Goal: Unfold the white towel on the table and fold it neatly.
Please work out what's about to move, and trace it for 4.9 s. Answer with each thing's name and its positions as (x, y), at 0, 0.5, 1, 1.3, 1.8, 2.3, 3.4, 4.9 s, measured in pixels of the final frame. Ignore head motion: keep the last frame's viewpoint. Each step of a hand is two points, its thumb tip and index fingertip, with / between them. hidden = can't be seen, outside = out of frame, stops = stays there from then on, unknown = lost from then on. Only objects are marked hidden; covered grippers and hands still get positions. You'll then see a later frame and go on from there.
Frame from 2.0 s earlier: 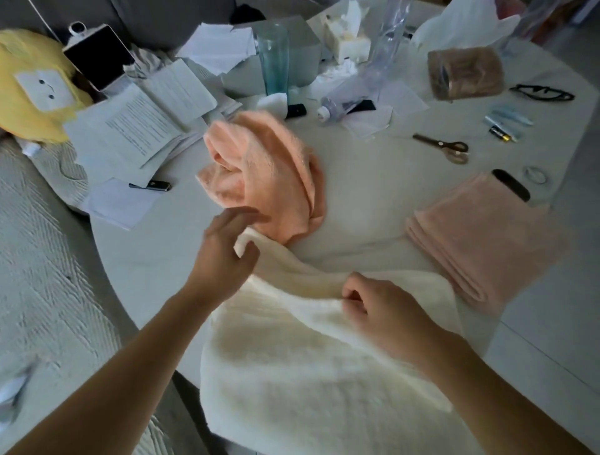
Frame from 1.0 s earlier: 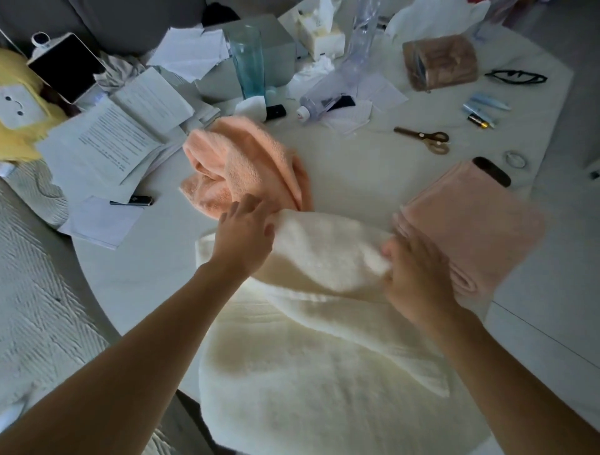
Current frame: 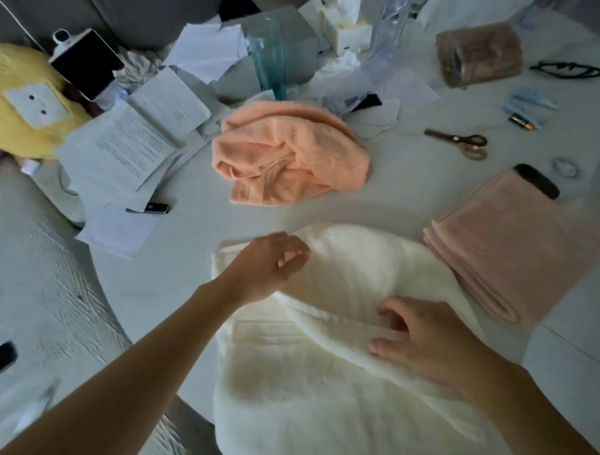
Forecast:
white towel: (347, 352) (346, 356) (339, 342) (339, 345) (322, 346) (311, 347) (320, 334) (325, 355)
left hand: (307, 259)/(310, 255) (240, 260)/(240, 270) (241, 234)/(239, 234) (260, 251)/(257, 247) (338, 289)/(334, 252) (331, 317)/(335, 277) (227, 370)/(188, 332) (217, 286)/(227, 300)
right hand: (368, 349)/(374, 314) (382, 247)/(384, 236) (403, 269)/(411, 254) (414, 253)/(424, 248) (402, 267)/(406, 271) (410, 285)/(418, 269) (443, 391)/(449, 380) (418, 266)/(419, 246)

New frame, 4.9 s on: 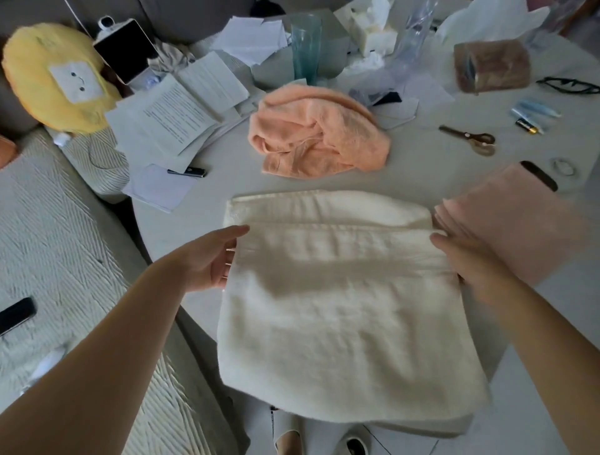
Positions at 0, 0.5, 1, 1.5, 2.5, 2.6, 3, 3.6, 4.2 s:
white towel: (342, 305) (329, 281) (332, 284) (330, 279) (329, 277) (328, 274) (327, 263) (337, 272) (342, 277)
left hand: (252, 234)/(257, 251) (244, 200)/(255, 199) (235, 208)/(239, 212) (236, 188)/(241, 190) (235, 190)/(239, 192) (233, 189)/(236, 191) (228, 244)/(200, 235) (236, 343)/(226, 351) (281, 332)/(267, 293)
right hand: (430, 234)/(431, 219) (405, 208)/(400, 202) (409, 220)/(416, 231) (406, 193)/(406, 187) (403, 188)/(403, 194) (405, 185)/(403, 189) (311, 242)/(320, 211) (359, 246)/(369, 218) (424, 296)/(438, 261)

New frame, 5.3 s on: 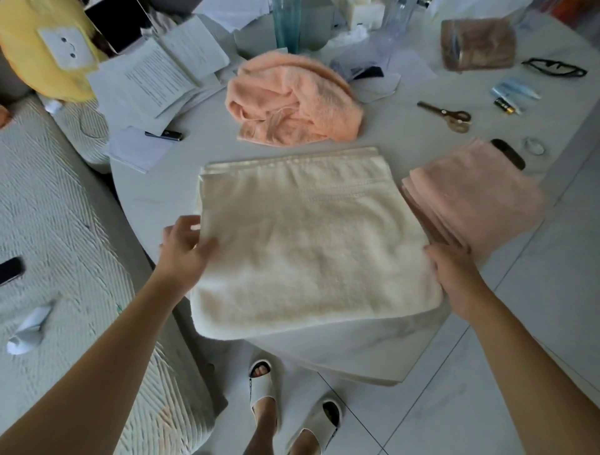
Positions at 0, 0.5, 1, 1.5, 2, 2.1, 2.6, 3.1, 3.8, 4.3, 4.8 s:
white towel: (309, 244) (308, 244) (313, 245) (309, 253) (311, 274) (311, 271) (315, 268) (314, 270) (310, 259) (311, 250) (303, 233)
left hand: (214, 243)/(216, 243) (231, 264)/(235, 255) (226, 348)/(223, 333) (190, 350)/(195, 332) (208, 360)/(213, 358) (207, 341)/(206, 343) (243, 252)/(212, 262) (227, 251)/(238, 246) (231, 204)/(224, 197) (231, 168)/(227, 165) (215, 143)/(216, 142)
right hand: (423, 257)/(428, 269) (417, 278)/(397, 272) (424, 310)/(423, 300) (457, 304)/(462, 311) (450, 330)/(446, 338) (444, 326)/(443, 335) (392, 245)/(401, 251) (398, 259)/(392, 255) (369, 197)/(369, 187) (375, 163)/(373, 161) (375, 139)/(368, 135)

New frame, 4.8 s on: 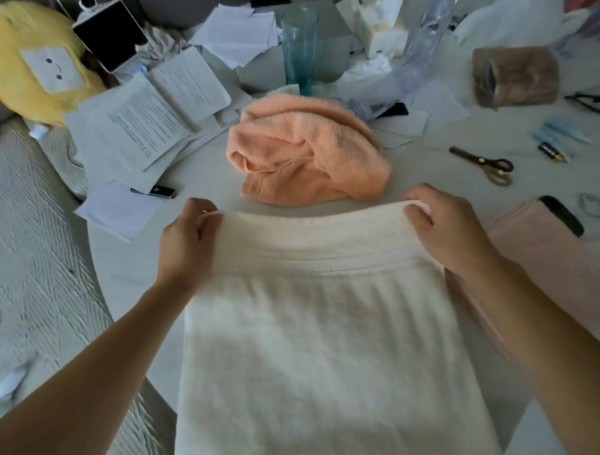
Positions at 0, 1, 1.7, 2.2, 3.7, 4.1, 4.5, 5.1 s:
white towel: (323, 333) (322, 334) (325, 347) (325, 349) (334, 359) (345, 368) (337, 350) (333, 295)
left hand: (213, 214)/(215, 214) (279, 312)/(267, 263) (310, 334)/(301, 289) (328, 366)/(291, 309) outside/(257, 432) outside outside (202, 249)/(202, 253)
right hand: (410, 209)/(402, 203) (351, 308)/(357, 266) (383, 363)/(410, 315) (411, 380)/(439, 329) outside/(462, 441) (528, 429)/(524, 419) (502, 401)/(499, 392) (455, 236)/(452, 226)

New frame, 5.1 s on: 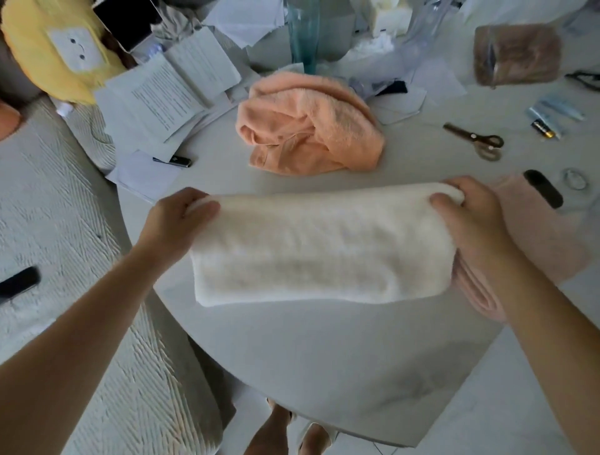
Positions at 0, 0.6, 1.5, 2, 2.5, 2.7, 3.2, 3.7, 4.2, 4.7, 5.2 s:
white towel: (323, 246) (309, 241) (318, 273) (315, 269) (310, 283) (308, 284) (309, 286) (310, 285) (316, 286) (302, 281) (377, 340)
left hand: (214, 205)/(215, 208) (214, 232)/(200, 232) (208, 265)/(195, 288) (221, 211)/(219, 214) (201, 224)/(204, 229) (199, 232)/(200, 238) (198, 241)/(192, 252) (271, 281)/(260, 238) (229, 265)/(206, 232) (211, 272)/(226, 266) (305, 342)/(327, 290)
right hand: (430, 198)/(429, 189) (407, 230)/(421, 211) (428, 301)/(430, 318) (414, 227)/(415, 235) (425, 257)/(421, 262) (422, 257)/(420, 264) (419, 256)/(420, 263) (322, 281)/(335, 244) (335, 298)/(356, 260) (197, 333)/(229, 297) (395, 417)/(409, 377)

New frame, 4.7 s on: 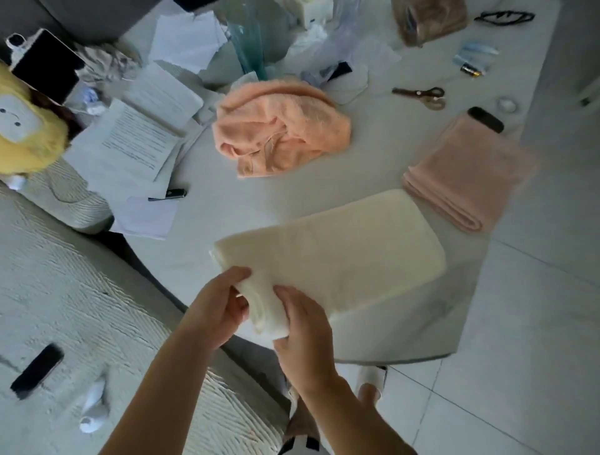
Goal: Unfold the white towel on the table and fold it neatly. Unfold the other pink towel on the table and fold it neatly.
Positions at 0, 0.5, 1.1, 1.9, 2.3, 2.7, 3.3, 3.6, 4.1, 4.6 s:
white towel: (328, 258) (400, 274) (385, 270) (386, 274) (385, 279) (450, 201) (460, 164) (453, 151) (462, 145) (462, 145)
peach-pink towel: (279, 127) (279, 127) (279, 127) (279, 127) (279, 127) (279, 127) (279, 127) (279, 127) (290, 131) (315, 178)
left hand: (252, 275)/(258, 268) (361, 294)/(356, 254) (372, 201)/(366, 190) (390, 236)/(396, 215) (376, 245)/(347, 251) (443, 156)/(421, 167) (438, 141)/(419, 154) (407, 145)/(405, 147) (278, 131)/(277, 127) (311, 151)/(300, 151)
right hand: (259, 330)/(275, 291) (446, 317)/(443, 290) (442, 238)/(444, 231) (418, 269)/(447, 247) (443, 277)/(429, 291) (530, 195)/(508, 197) (522, 158)/(502, 169) (501, 138)/(516, 123) (322, 169)/(317, 178) (340, 200)/(342, 196)

